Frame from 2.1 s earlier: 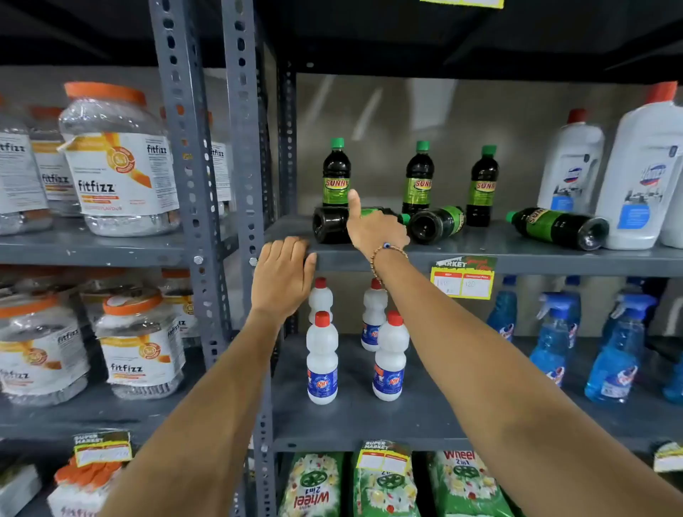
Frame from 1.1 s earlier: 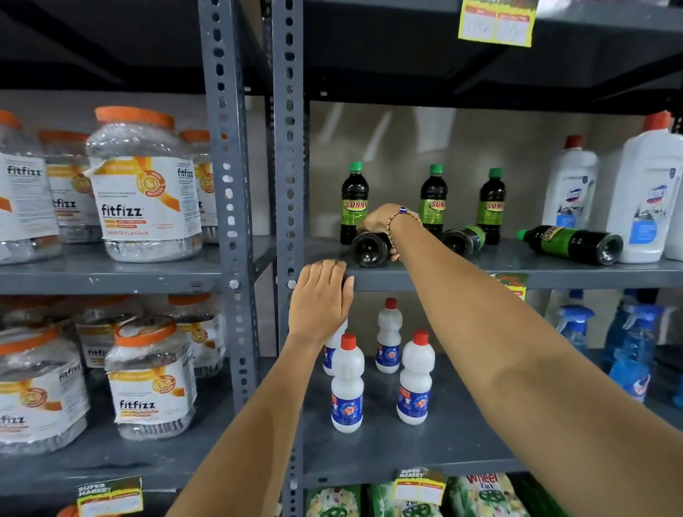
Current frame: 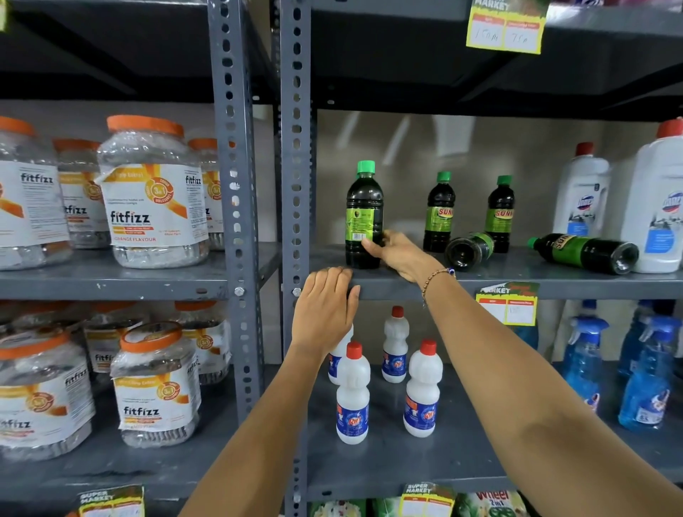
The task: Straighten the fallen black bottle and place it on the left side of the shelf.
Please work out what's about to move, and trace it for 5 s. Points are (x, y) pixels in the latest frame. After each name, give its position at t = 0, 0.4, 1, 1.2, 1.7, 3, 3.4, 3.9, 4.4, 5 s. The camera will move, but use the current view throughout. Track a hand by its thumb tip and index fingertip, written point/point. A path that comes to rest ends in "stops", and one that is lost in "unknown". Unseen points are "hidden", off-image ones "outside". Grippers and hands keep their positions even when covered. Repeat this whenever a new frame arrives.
black bottle with green cap: (364, 219) (364, 218) (368, 218) (367, 219) (368, 218) (369, 218) (369, 217) (371, 218) (376, 219) (378, 219)
left hand: (353, 285)/(343, 275) (352, 284)/(342, 275) (352, 285)/(342, 275) (352, 285)/(342, 275) (353, 284)/(342, 276) (355, 283)/(343, 278) (365, 249)/(344, 241) (369, 257)/(357, 247) (376, 262)/(352, 246) (379, 262)/(356, 248)
right hand: (358, 244)/(366, 239) (357, 257)/(401, 229) (353, 254)/(367, 242) (354, 256)/(370, 243) (352, 256)/(388, 229) (350, 261)/(381, 240) (377, 256)/(392, 242) (383, 257)/(386, 249) (390, 262)/(393, 250) (394, 262)/(394, 250)

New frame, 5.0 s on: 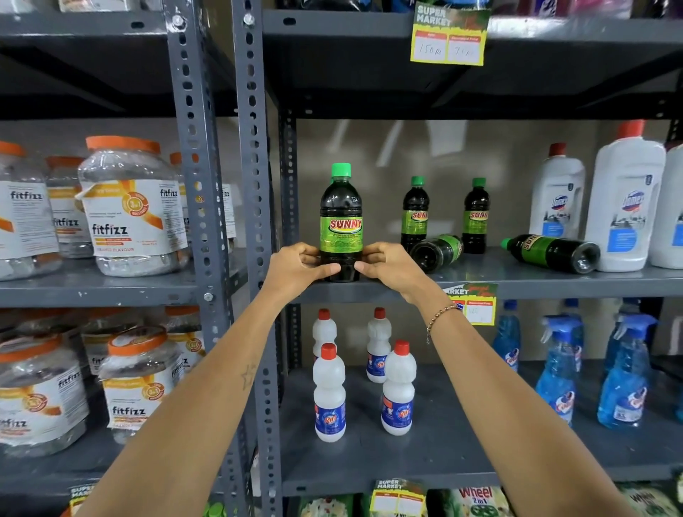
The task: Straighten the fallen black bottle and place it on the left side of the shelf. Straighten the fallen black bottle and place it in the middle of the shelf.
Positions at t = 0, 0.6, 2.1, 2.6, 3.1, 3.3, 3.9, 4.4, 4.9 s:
black bottle with green cap: (438, 253) (438, 253) (430, 222) (431, 223) (434, 222) stops
left hand: (339, 267)/(321, 254) (375, 257)/(371, 262) (404, 278)/(388, 280) (405, 279)/(389, 279) (406, 281)/(390, 280) (406, 281)/(390, 281) (407, 282)/(390, 280) (408, 281)/(391, 280) (408, 267)/(394, 280)
right hand: (356, 266)/(358, 255) (428, 216)/(436, 237) (432, 249)/(446, 227) (431, 261)/(440, 236) (430, 260)/(444, 230) (431, 261)/(442, 236) (430, 263)/(440, 239) (428, 260)/(443, 235) (438, 261)/(448, 238)

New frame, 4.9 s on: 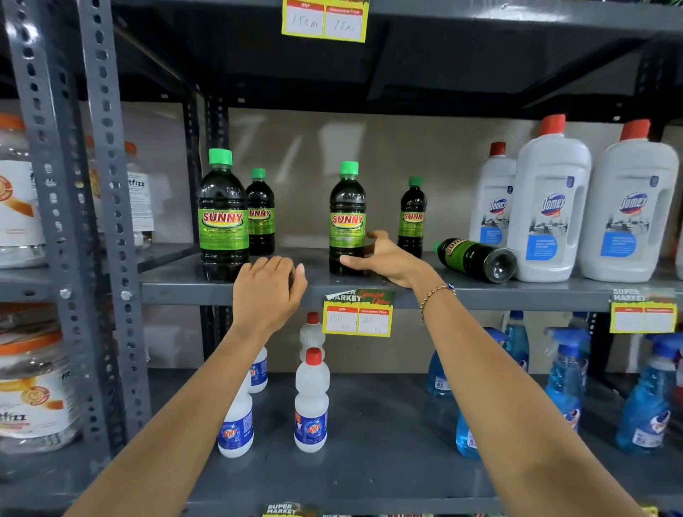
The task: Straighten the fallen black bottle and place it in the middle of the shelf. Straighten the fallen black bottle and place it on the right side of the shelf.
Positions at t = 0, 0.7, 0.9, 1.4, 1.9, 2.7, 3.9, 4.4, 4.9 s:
black bottle with green cap: (475, 259) (475, 259) (475, 259) (475, 259) (475, 259) (461, 258) (434, 223) stops
left hand: (297, 269)/(285, 283) (346, 261)/(340, 248) (347, 262)/(339, 248) (347, 267)/(334, 250) (366, 257)/(358, 274) (420, 291)/(404, 284) stops
right hand: (341, 263)/(365, 239) (352, 262)/(355, 246) (354, 264)/(355, 247) (356, 266)/(358, 249) (414, 261)/(410, 255) (467, 239)/(477, 245) (419, 234)/(447, 228) (420, 256)/(444, 235) (423, 260)/(445, 238)

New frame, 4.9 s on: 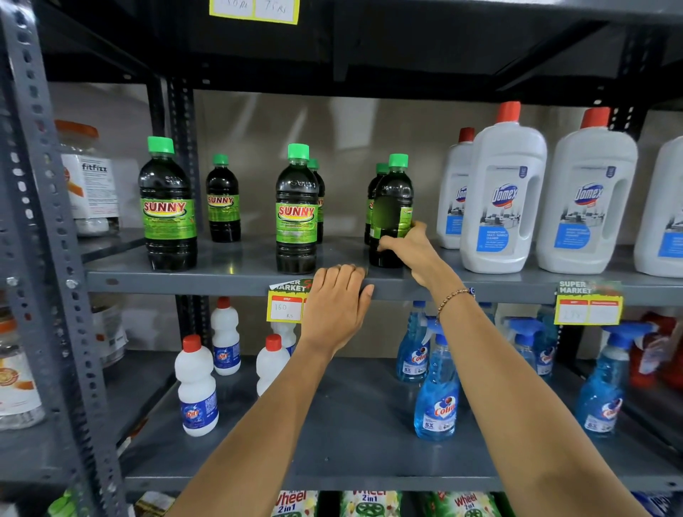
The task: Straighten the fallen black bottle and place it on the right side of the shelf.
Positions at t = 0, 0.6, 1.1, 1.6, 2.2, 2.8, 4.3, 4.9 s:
left hand: (365, 283)/(356, 273) (366, 283)/(354, 273) (366, 283)/(355, 275) (367, 284)/(356, 274) (384, 248)/(369, 244) (385, 258)/(372, 238) (284, 221)/(245, 202) (281, 266)/(279, 253)
right hand: (377, 249)/(403, 228) (369, 256)/(395, 236) (373, 258)/(394, 235) (368, 259)/(400, 234) (395, 258)/(397, 243) (397, 260)/(406, 243) (312, 248)/(326, 232) (304, 266)/(315, 248)

